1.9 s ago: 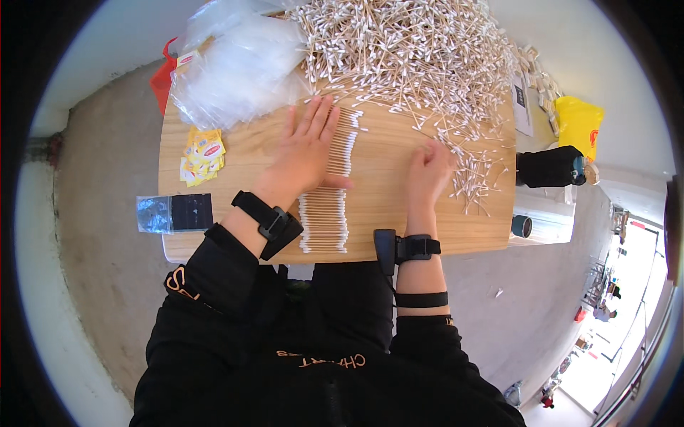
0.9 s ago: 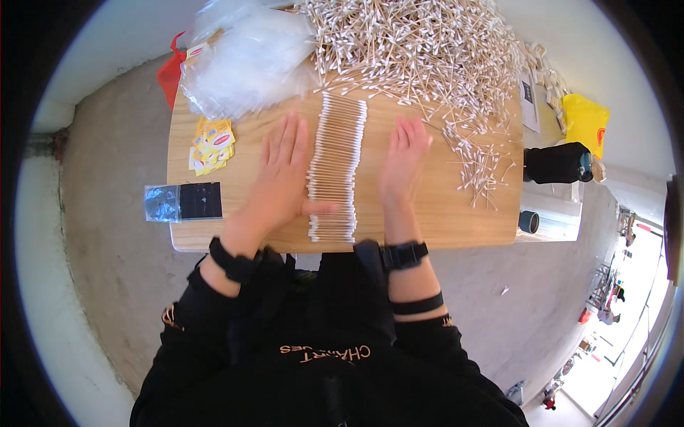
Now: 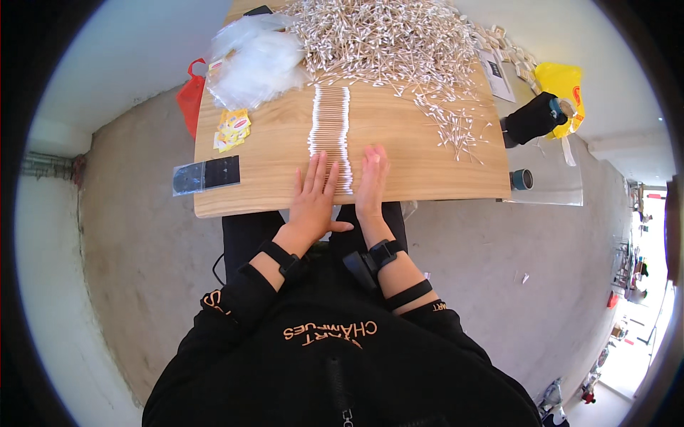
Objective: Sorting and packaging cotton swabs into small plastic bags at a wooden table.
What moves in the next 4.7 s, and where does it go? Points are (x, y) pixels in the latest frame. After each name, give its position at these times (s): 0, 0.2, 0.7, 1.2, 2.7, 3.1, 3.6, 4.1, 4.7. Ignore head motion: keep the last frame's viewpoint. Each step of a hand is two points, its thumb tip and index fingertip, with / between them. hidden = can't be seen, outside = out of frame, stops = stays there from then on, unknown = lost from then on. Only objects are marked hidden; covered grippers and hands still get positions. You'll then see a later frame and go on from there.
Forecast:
bunch of cotton swabs: (335, 176) (336, 175) (336, 175) (335, 175) (336, 180) (336, 180) (331, 183) (263, 176) (237, 170)
left hand: (348, 229)/(334, 162) (349, 225)/(332, 157) (348, 230)/(332, 161) (343, 220)/(323, 153) (349, 231)/(330, 167) (348, 229)/(330, 168) (340, 223)/(322, 166) (275, 198)/(262, 161) (261, 199)/(229, 155)
right hand: (378, 155)/(375, 144) (375, 153)/(373, 143) (371, 154)/(373, 144) (368, 156)/(368, 143) (366, 161)/(377, 152) (348, 163)/(351, 163) (345, 169)/(350, 155) (263, 159)/(279, 143) (241, 148)/(241, 123)

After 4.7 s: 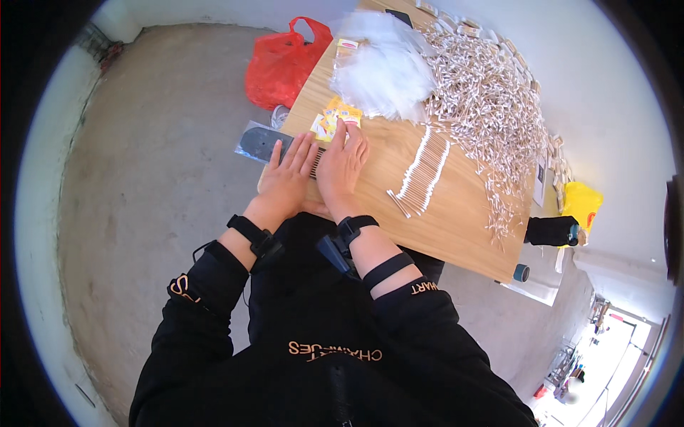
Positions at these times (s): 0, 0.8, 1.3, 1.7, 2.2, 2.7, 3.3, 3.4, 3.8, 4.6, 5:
bunch of cotton swabs: (315, 163) (303, 161) (291, 158) (277, 154) (276, 151) (277, 156) stops
yellow paper label: hidden hidden hidden hidden hidden (347, 123) (356, 129) (369, 132) (349, 133) (285, 156) (281, 153)
left hand: (324, 203)/(313, 143) (278, 166)/(272, 158) (279, 162)/(273, 161) (252, 132)/(246, 134) (264, 131)/(265, 135) (255, 133)/(260, 140) (250, 134)/(255, 140) (248, 132)/(254, 139) (255, 132)/(260, 136) (264, 133)/(266, 136) (262, 133)/(262, 137)
right hand: (329, 143)/(344, 120) (327, 145)/(329, 121) (311, 144)/(314, 117) (298, 138)/(303, 113) (294, 141)/(310, 127) (342, 128)/(366, 116) (365, 130)/(365, 137) (378, 131)/(378, 133) (351, 136)/(355, 126) (298, 150)/(304, 142) (320, 139)/(335, 127)

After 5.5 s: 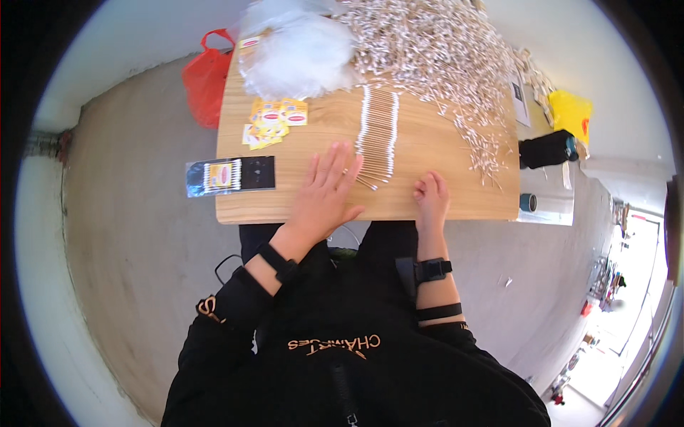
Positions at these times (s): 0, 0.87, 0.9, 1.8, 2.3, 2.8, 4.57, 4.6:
bunch of cotton swabs: (375, 164) hidden hidden (382, 172) (375, 177) (370, 179) (255, 173) (256, 173)
right hand: (428, 175)/(425, 170) (416, 157)/(406, 151) (413, 157)/(403, 151) (405, 158)/(399, 144) (384, 159)/(393, 141) (389, 164)/(387, 147) (276, 144)/(268, 122) (275, 144)/(267, 122)

